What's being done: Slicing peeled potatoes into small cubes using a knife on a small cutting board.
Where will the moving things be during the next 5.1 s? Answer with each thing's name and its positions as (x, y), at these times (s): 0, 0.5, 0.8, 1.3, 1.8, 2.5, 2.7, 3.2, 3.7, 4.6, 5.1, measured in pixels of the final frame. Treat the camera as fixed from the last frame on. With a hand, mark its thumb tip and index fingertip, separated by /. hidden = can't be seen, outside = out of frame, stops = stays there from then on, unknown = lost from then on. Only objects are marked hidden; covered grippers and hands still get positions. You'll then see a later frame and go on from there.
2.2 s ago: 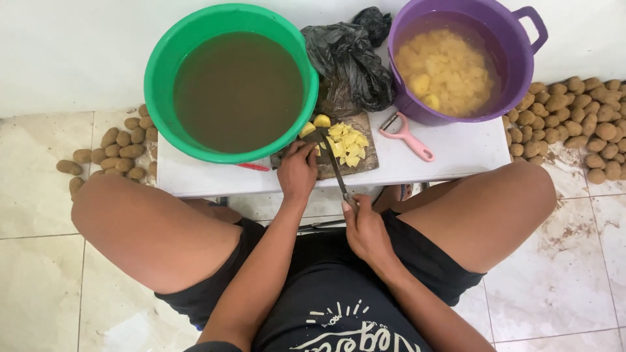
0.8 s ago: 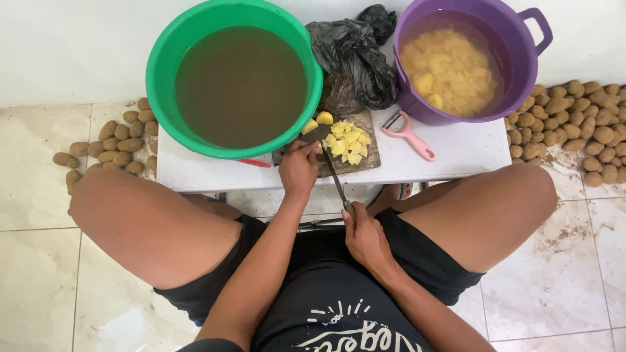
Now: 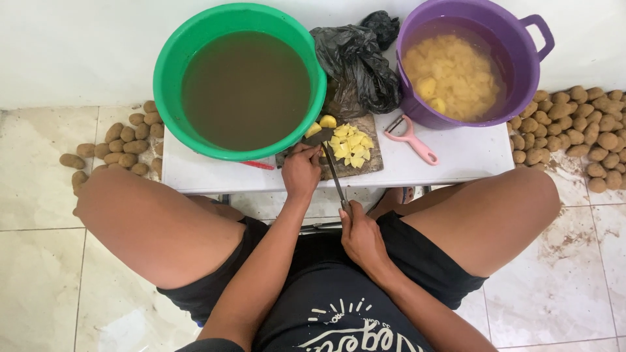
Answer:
right hand: (342, 211)/(349, 204) (348, 210)/(356, 203) (347, 212)/(353, 203) (341, 208)/(348, 200) (350, 213)/(356, 205) (344, 211)/(350, 203) (341, 206)/(348, 198) (350, 214)/(356, 206) (345, 215)/(351, 206) (354, 214)/(360, 205) (347, 214)/(353, 205)

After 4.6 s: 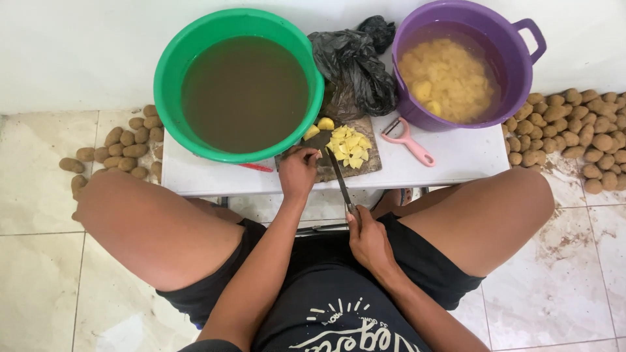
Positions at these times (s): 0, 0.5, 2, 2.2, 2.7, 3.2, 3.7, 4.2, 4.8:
kitchen knife: (342, 186) (336, 187) (335, 188) (332, 184) (332, 187) (333, 189) (332, 185) (357, 187) (384, 186)
left hand: (318, 155)/(316, 154) (316, 155)/(316, 154) (315, 158)/(317, 155) (313, 158)/(317, 154) (315, 158)/(317, 155) (310, 156)/(313, 152) (311, 158)/(314, 155) (322, 156)/(319, 153) (338, 150)/(319, 136)
right hand: (351, 214)/(357, 206) (344, 214)/(350, 206) (343, 215)/(349, 205) (338, 212)/(346, 203) (342, 217)/(348, 207) (341, 220)/(348, 211) (339, 213)/(346, 205) (364, 220)/(374, 204) (395, 224)/(402, 203)

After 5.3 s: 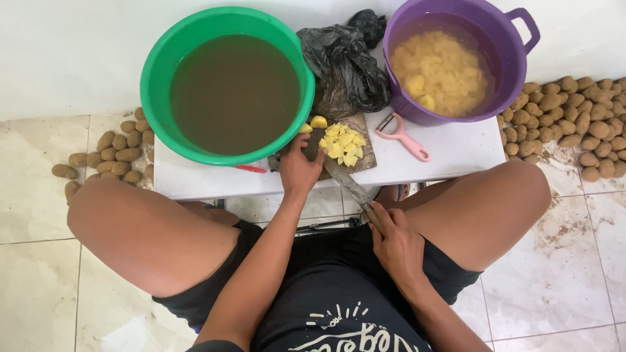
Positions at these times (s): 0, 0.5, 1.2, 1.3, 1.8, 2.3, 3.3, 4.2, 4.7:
kitchen knife: (354, 191) (349, 206) (344, 186) (344, 187) (343, 186) (341, 185) (337, 181) stops
peeled potato chunk: (305, 128) (305, 128) (308, 133) (308, 133) (310, 138) (309, 140) (307, 146) (310, 156) (312, 153)
left hand: (325, 152)/(310, 138) (306, 150)/(298, 143) (308, 146)/(302, 130) (311, 144)/(302, 131) (320, 147)/(313, 139) (313, 150)/(303, 136) (308, 163)/(311, 142) (311, 164)/(313, 149) (309, 155)/(312, 145)
right hand: (373, 224)/(373, 205) (352, 225)/(353, 201) (354, 215)/(359, 196) (354, 215)/(359, 197) (352, 214)/(358, 197) (352, 214)/(357, 197) (352, 219)/(358, 199) (349, 210)/(354, 196) (347, 215)/(353, 201)

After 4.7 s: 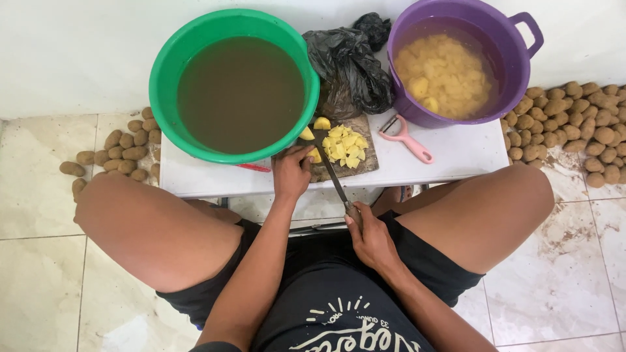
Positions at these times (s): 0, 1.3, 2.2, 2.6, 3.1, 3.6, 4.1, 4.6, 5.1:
kitchen knife: (335, 182) (331, 179) (332, 180) (332, 181) (331, 180) (328, 176) (340, 197) (333, 185) (333, 179)
right hand: (348, 217)/(354, 203) (340, 212)/(348, 197) (345, 217)/(351, 202) (345, 218)/(350, 202) (343, 220)/(350, 203) (339, 213)/(346, 195) (352, 235)/(360, 218) (348, 223)/(353, 207) (346, 219)/(353, 202)

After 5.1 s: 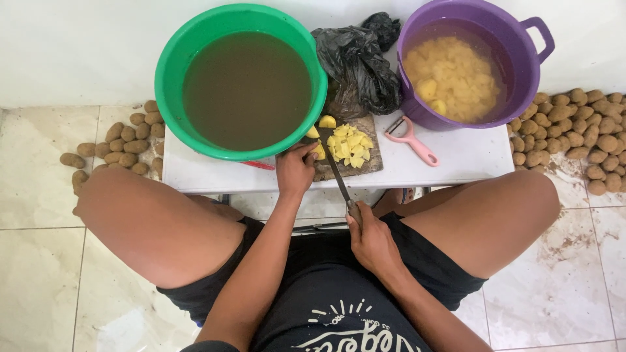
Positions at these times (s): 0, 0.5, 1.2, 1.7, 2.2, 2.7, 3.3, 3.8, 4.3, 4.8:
kitchen knife: (338, 178) (345, 191) (337, 180) (334, 179) (343, 194) (337, 180) (337, 184) (346, 193) (335, 179) (342, 193)
right hand: (351, 218)/(357, 202) (360, 228)/(366, 213) (347, 213)/(354, 199) (340, 212)/(350, 197) (353, 230)/(361, 214) (347, 216)/(354, 200) (347, 221)/(354, 203) (358, 229)/(366, 212) (345, 214)/(352, 197) (350, 227)/(357, 208)

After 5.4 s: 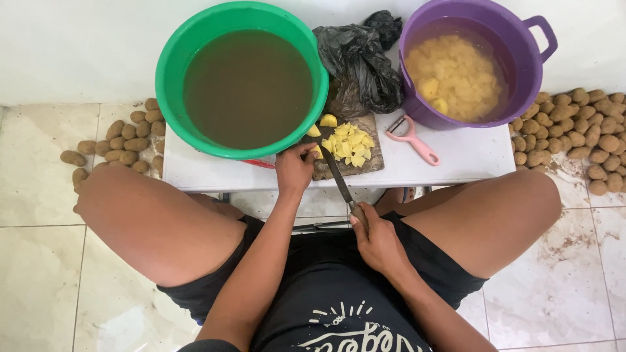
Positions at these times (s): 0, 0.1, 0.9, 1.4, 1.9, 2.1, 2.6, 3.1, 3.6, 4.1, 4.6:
right hand: (354, 218)/(360, 203) (350, 217)/(356, 202) (349, 225)/(357, 206) (345, 217)/(353, 200) (345, 220)/(353, 202) (356, 231)/(362, 213) (349, 217)/(356, 201) (344, 217)/(352, 199) (343, 216)/(352, 199) (357, 231)/(363, 213) (347, 214)/(354, 199)

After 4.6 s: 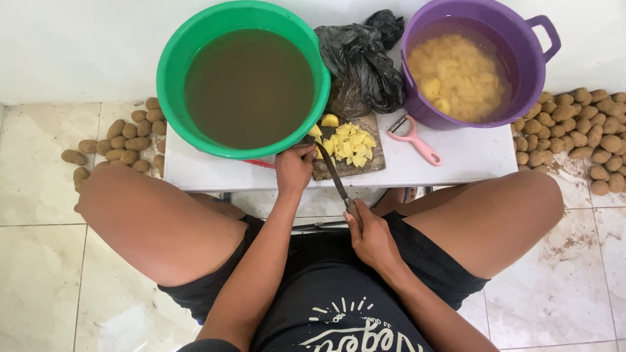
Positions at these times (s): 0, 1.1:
kitchen knife: (337, 182) (349, 194)
right hand: (348, 214)/(356, 199) (366, 227)/(373, 214)

